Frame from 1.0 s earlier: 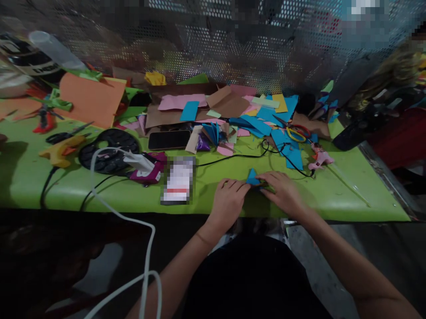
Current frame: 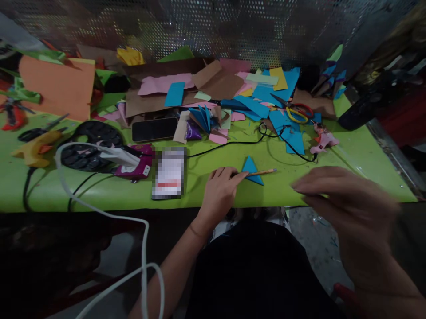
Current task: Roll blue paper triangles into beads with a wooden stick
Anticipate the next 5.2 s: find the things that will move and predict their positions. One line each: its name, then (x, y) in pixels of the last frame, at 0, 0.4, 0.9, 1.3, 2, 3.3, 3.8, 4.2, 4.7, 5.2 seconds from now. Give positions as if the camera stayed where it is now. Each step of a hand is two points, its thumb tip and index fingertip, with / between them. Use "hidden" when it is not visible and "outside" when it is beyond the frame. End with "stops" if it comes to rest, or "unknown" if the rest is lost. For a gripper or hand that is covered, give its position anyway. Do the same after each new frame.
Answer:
left hand: (234, 181)/(247, 172) (237, 181)/(248, 173) (243, 184)/(252, 175) (250, 177)/(252, 177) (251, 178)/(252, 178) (249, 181)/(256, 177) (248, 191)/(256, 179) (250, 189)/(256, 176) (250, 185)/(255, 173) (243, 183)/(249, 169)

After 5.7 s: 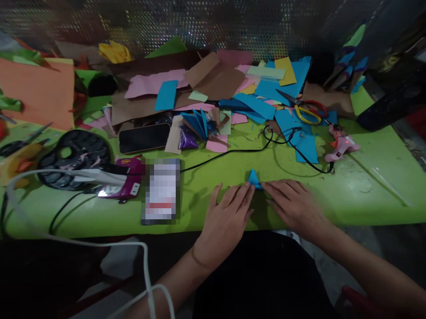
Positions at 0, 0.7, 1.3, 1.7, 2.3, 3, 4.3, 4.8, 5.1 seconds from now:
blue paper triangle: (254, 180) (254, 177) (253, 176) (254, 174) (254, 173) (255, 172) (255, 170) (255, 173) (255, 173)
left hand: (251, 207)/(257, 188) (252, 199)/(256, 182) (251, 202)/(255, 182) (252, 196)/(255, 177) (250, 193)/(253, 173) (252, 187)/(253, 169) (254, 190)/(253, 169) stops
right hand: (269, 200)/(262, 186) (269, 202)/(260, 187) (268, 197)/(260, 181) (267, 196)/(261, 177) (266, 192)/(260, 175) stops

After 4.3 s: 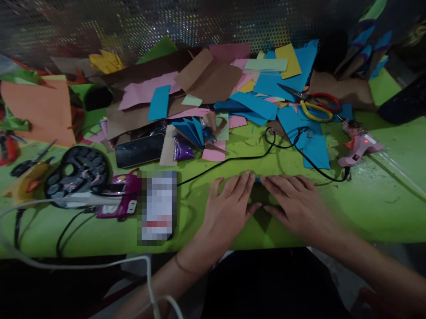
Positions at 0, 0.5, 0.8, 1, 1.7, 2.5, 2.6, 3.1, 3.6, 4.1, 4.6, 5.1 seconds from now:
left hand: (257, 204)/(255, 179) (257, 205)/(255, 181) (258, 206)/(256, 181) (257, 206)/(255, 180) (256, 205)/(255, 181) (257, 207)/(256, 183) (256, 207)/(255, 183) (257, 207)/(255, 181) (255, 207)/(254, 181) (257, 209)/(255, 182) (246, 192)/(245, 168) (249, 188)/(248, 178)
right hand: (268, 206)/(261, 184) (268, 206)/(261, 184) (270, 205)/(259, 186) (270, 204)/(259, 185) (269, 205)/(262, 183) (267, 207)/(259, 185) (266, 205)/(260, 183) (266, 205)/(259, 183) (266, 204)/(258, 183) (265, 204)/(258, 184) (280, 187)/(273, 172) (279, 188)/(275, 185)

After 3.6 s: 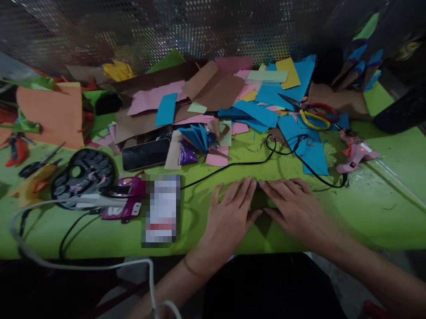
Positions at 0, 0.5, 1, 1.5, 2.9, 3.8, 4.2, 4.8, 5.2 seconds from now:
wooden stick: hidden hidden (271, 185) (271, 188) (293, 175) (276, 182) (298, 171) (278, 221) (270, 205)
blue paper triangle: (258, 184) (256, 187) (259, 184) (259, 187) (245, 149) (265, 154) stops
blue paper triangle: (194, 136) (194, 136) (194, 136) (194, 136) (194, 136) (209, 138) (256, 168) (267, 192) (261, 200)
left hand: (256, 211)/(256, 186) (258, 213)/(256, 187) (248, 196)/(247, 173) (250, 193)/(249, 183) (242, 161)/(245, 150) (194, 133)/(190, 135) (240, 168)/(233, 165) (256, 200)/(266, 192) (254, 215)/(259, 211)
right hand: (267, 208)/(259, 188) (266, 209)/(259, 189) (280, 192)/(274, 177) (279, 193)/(276, 190) (296, 190)/(286, 186) (287, 195)/(278, 193) (292, 190)/(286, 176) (287, 200)/(282, 202) (283, 213)/(281, 199)

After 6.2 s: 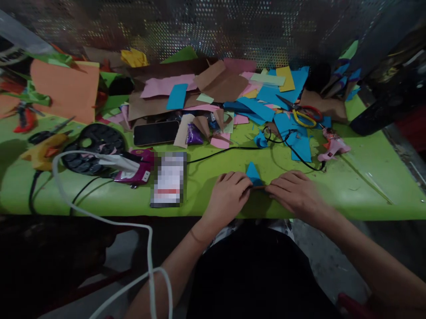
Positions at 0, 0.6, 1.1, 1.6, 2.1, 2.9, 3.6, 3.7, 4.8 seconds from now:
wooden stick: (260, 187) (263, 186) (265, 182) (263, 182) (264, 182) (262, 184) stops
left hand: (249, 188)/(253, 187) (250, 189)/(258, 185) (257, 188)/(258, 188) (258, 186)/(258, 187) (256, 188)/(259, 186) (255, 202)/(262, 188) (254, 194)/(261, 182) (255, 194)/(261, 181) (252, 190)/(262, 180)
right hand: (274, 194)/(265, 192) (272, 191)/(268, 191) (270, 185)/(268, 186) (274, 190)/(267, 186) (268, 186)/(264, 185) (268, 187)/(262, 185) (274, 187)/(262, 179) (274, 188)/(262, 180) (273, 195)/(262, 184)

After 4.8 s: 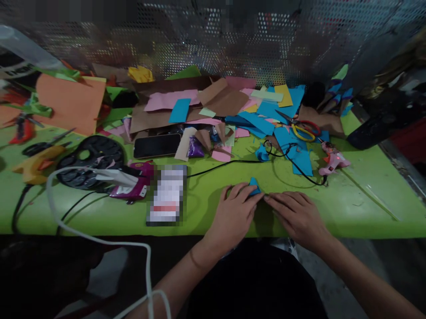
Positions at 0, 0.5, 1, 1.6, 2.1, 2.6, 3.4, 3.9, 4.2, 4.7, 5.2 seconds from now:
wooden stick: (264, 195) (263, 196) (262, 193) (261, 189) (260, 186) (261, 185) hidden hidden hidden hidden hidden
left hand: (255, 205)/(264, 194) (249, 199)/(257, 188) (256, 216)/(261, 198) (256, 206)/(261, 189) (248, 205)/(254, 189) (254, 205)/(259, 187) (255, 191)/(259, 175) (255, 195)/(258, 178) stops
right hand: (277, 210)/(265, 198) (276, 208)/(264, 198) (274, 204)/(263, 194) (271, 209)/(261, 193) (268, 201)/(259, 186) (269, 201)/(260, 184) (264, 194)/(260, 177) (262, 199)/(260, 180) stops

